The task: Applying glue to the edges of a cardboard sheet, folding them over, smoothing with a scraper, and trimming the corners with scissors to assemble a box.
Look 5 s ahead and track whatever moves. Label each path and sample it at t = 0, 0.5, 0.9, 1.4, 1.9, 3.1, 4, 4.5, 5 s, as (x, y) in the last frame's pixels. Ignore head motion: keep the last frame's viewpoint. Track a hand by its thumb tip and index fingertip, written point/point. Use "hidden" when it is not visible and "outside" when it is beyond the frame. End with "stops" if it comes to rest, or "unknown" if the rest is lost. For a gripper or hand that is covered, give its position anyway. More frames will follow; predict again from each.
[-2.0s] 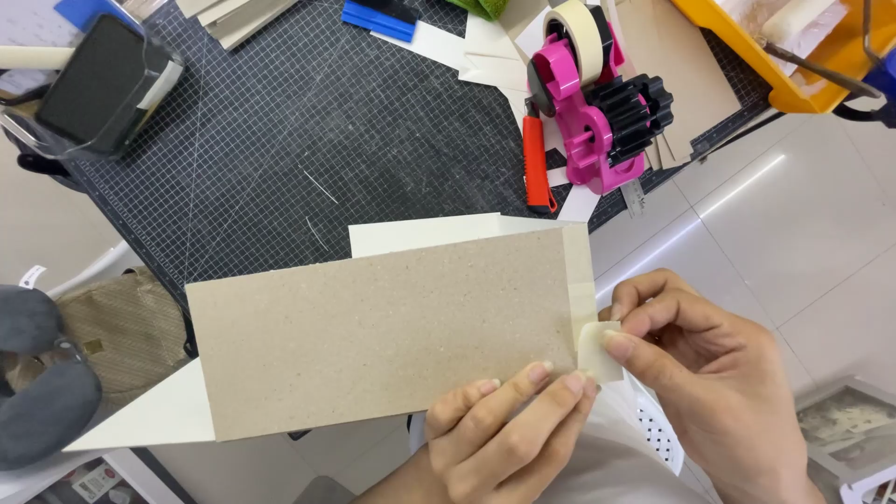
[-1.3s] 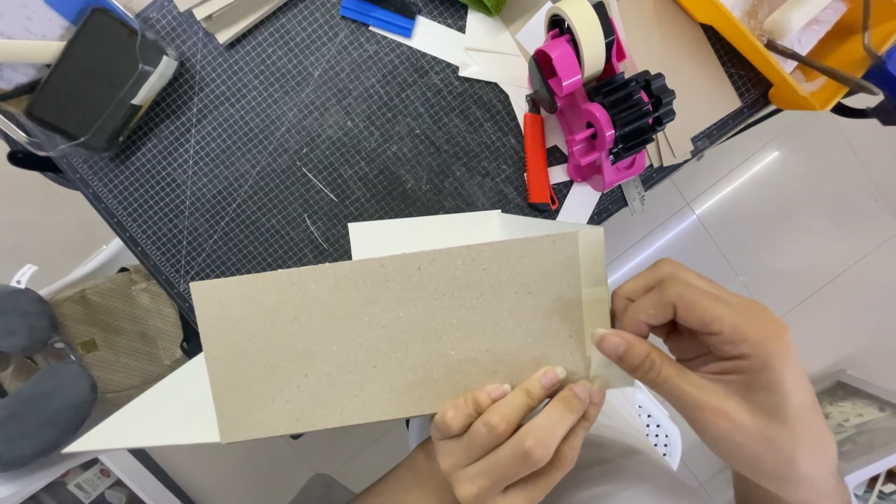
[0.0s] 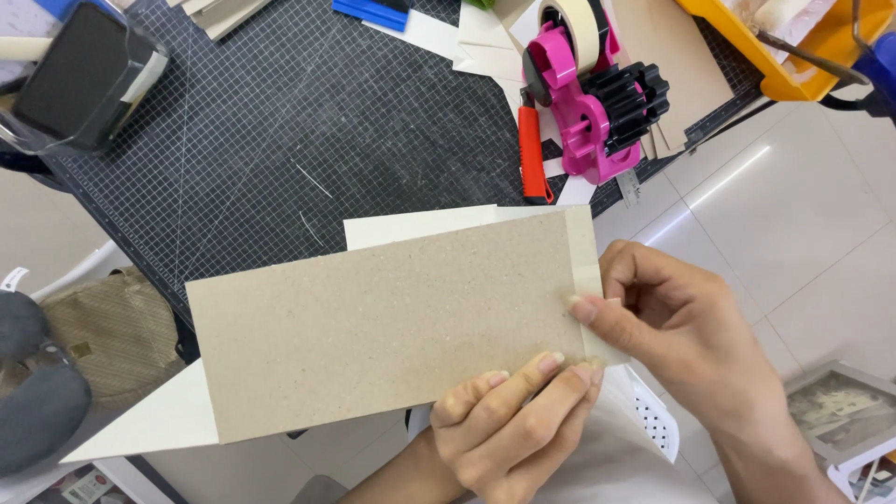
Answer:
folded cardboard box: (388, 325) (389, 325) (410, 323) (432, 317) (468, 320) (529, 299) hidden hidden (395, 293)
blue plastic scraper: (371, 11) (371, 11) (371, 11) (371, 11) (371, 11) (371, 11) (363, 19) (321, 6) (619, 331)
left hand: (585, 371)/(593, 381) (587, 358)/(558, 409) (589, 363)/(596, 363) (614, 362)/(615, 368) (623, 378)/(625, 376) (612, 363)/(615, 361) unknown
right hand: (581, 301)/(624, 319) (580, 352)/(604, 316) (624, 284)/(629, 348) (629, 307)/(622, 361) (639, 329)/(629, 351) (625, 306)/(608, 302) (387, 39)/(398, 16) (344, 1)/outside (652, 379)/(584, 279)

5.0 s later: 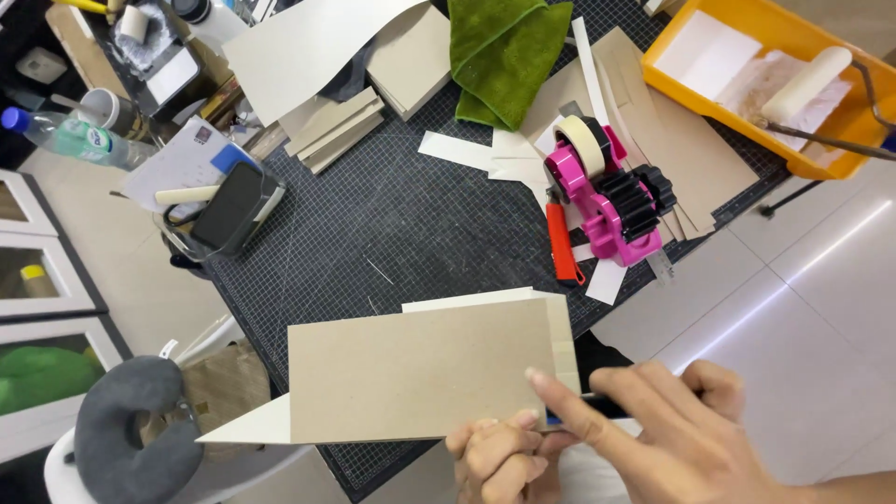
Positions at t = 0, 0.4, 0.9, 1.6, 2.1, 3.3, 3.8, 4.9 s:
folded cardboard box: (424, 372) (431, 369) (437, 367) (440, 362) (440, 361) (431, 357) hidden hidden
blue plastic scraper: (577, 409) (604, 235) (566, 339) (576, 369) (567, 330) (534, 250) (533, 269) (533, 269)
wooden glue brush: (833, 141) (833, 141) (833, 141) (833, 141) (833, 141) (833, 141) (833, 141) outside
left hand: (556, 424)/(536, 458) (581, 424)/(569, 415) (559, 417)/(555, 410) (562, 426)/(552, 412) (556, 427)/(550, 410) (494, 411)/(508, 374) unknown
right hand: (589, 447)/(545, 368) (596, 248)/(591, 217) (568, 343)/(584, 330) (590, 359)/(595, 355) (591, 321)/(590, 314) (547, 252)/(545, 221) (845, 129)/outside outside

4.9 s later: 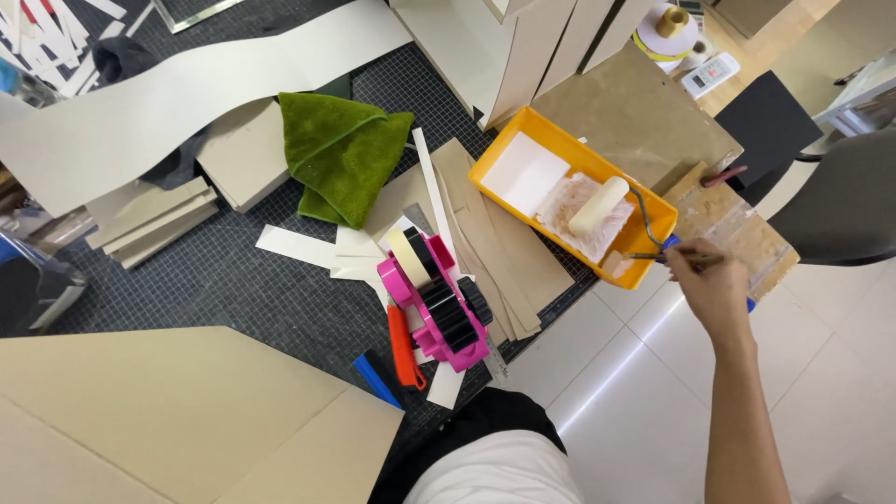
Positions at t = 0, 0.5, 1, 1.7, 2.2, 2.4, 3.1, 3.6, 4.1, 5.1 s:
wooden glue brush: (665, 258) (645, 261) (638, 257) (296, 476) (268, 471) (276, 468) (322, 490) outside outside outside
right hand: (668, 252)/(662, 251) (635, 265)/(634, 260) (633, 258)/(642, 269) (319, 460)/(290, 471) (287, 460)/(262, 467) (293, 464)/(272, 468) (342, 484)/(322, 495) (345, 484)/(314, 502) outside outside

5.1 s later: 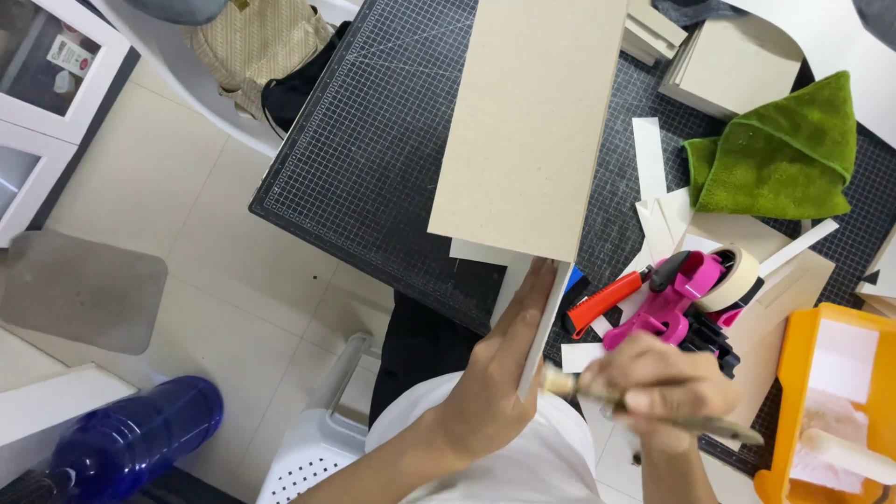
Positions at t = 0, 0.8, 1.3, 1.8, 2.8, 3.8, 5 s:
folded cardboard box: (529, 140) (530, 137) (526, 134) (524, 133) (518, 140) (555, 128) (480, 236)
wooden glue brush: (647, 407) (638, 439) (676, 330) (695, 303) (658, 382) (618, 382) (619, 342)
left hand: (535, 339)/(551, 279) (540, 341)/(555, 279) (533, 341)/(553, 282) (537, 343)/(551, 285) (526, 351)/(548, 281) (479, 345)/(483, 241) (514, 353)/(598, 253)
right hand: (611, 418)/(621, 412) (603, 437)/(601, 434) (645, 326)/(655, 311) (657, 299)/(665, 292) (615, 377)/(623, 375) (563, 428)/(624, 335) (546, 376)/(614, 283)

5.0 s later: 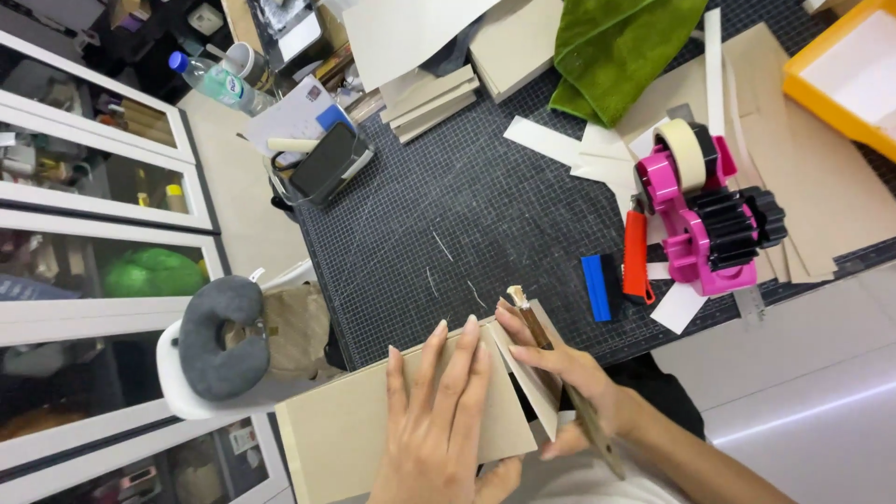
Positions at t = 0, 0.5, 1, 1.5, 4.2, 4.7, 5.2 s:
folded cardboard box: (420, 413) (439, 394) (444, 392) (449, 389) hidden hidden (443, 387)
wooden glue brush: (564, 378) (562, 366) (565, 363) (566, 358) outside outside hidden
left hand: (521, 449)/(484, 351) (543, 457)/(487, 349) (548, 444)/(494, 350) (557, 440)/(495, 345) unknown
right hand: (545, 451)/(516, 351) (543, 437)/(513, 361) (552, 431)/(517, 360) (553, 428)/(519, 356) outside outside unknown

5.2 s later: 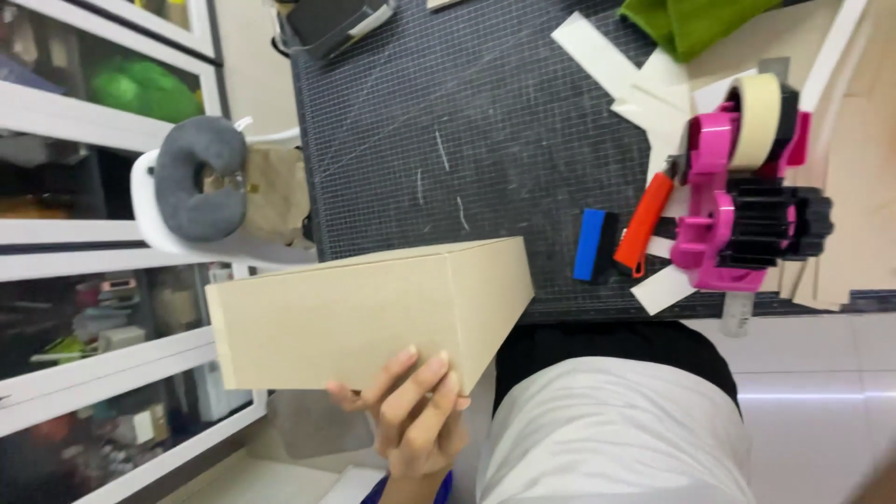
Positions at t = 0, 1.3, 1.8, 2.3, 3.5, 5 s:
folded cardboard box: (378, 315) (372, 319) (371, 317) (376, 316) (380, 327) (382, 338)
wooden glue brush: hidden (607, 381) (585, 289) (599, 281) (616, 217) (631, 231)
left hand: (457, 399)/(456, 390) (441, 380)/(447, 387) (436, 381)/(445, 391) (432, 387)/(446, 397) (457, 376)/(433, 269) (459, 374)/(439, 270)

